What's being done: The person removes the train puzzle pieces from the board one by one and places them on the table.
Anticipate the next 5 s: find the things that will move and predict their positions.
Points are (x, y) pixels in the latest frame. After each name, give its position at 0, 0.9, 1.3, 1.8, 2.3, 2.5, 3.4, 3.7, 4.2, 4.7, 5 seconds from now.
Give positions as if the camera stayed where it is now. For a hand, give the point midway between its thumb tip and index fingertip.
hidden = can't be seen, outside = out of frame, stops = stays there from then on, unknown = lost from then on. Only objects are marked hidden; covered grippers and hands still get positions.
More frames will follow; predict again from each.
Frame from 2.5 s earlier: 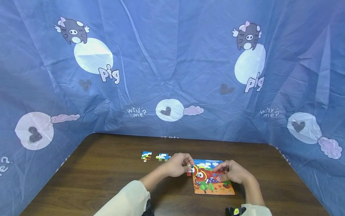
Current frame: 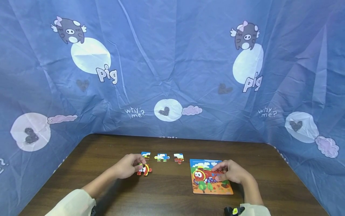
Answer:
left hand: (144, 163) (142, 165) (141, 165) (141, 169) (142, 166) (145, 163) (180, 162) (188, 163) (198, 167) (203, 172) (204, 173)

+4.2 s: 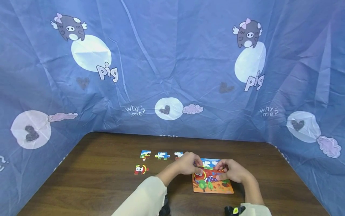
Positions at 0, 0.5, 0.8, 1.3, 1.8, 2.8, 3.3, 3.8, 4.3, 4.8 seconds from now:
red center puzzle piece with green and blue tabs: (211, 175) (211, 175) (211, 175) (211, 174) (211, 173) (210, 172) (209, 169) (204, 168) (190, 167) (177, 167)
left hand: (199, 166) (204, 171) (204, 172) (204, 171) (204, 171) (203, 164) (201, 163) (197, 160) (185, 159) (173, 159)

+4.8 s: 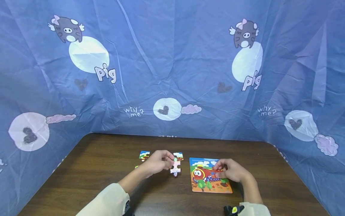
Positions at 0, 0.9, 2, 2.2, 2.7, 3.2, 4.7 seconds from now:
red center puzzle piece with green and blue tabs: (176, 167) (160, 170) stops
left hand: (172, 159) (157, 162) (158, 164) (158, 165) (158, 165) (159, 164) (205, 168)

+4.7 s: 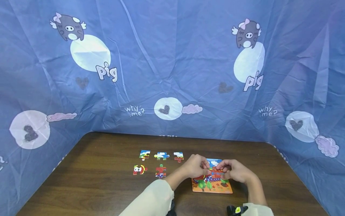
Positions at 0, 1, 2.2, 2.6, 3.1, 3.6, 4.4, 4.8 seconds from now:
left hand: (206, 168) (210, 173) (211, 174) (211, 174) (210, 171) stops

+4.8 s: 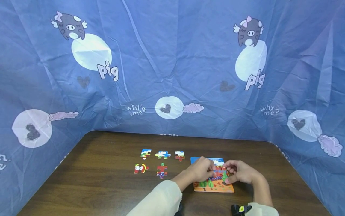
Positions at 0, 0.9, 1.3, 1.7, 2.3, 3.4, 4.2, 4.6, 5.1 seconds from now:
red puzzle piece with green tree edge: (220, 173) (220, 173) (216, 172) (205, 171) (191, 171) (180, 170) stops
left hand: (211, 169) (211, 167) (207, 167) (197, 166) (183, 167) (172, 168) stops

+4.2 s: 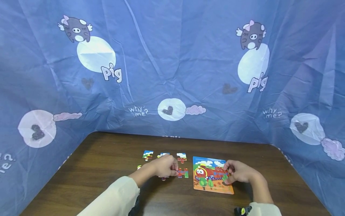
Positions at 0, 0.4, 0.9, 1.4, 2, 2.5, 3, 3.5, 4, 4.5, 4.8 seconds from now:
orange corner puzzle piece with green tree: (202, 182) (202, 182) (202, 182) (202, 182) (202, 182) (202, 183) (202, 183) (202, 183) (203, 181) (198, 177) (188, 177)
left hand: (175, 170) (175, 170) (176, 170) (191, 173) (201, 176) (200, 176) (199, 176) (200, 176) (200, 171) (194, 168) (186, 167)
right hand: (221, 173) (220, 173) (216, 174) (214, 174) (214, 173) (211, 178) (209, 179) stops

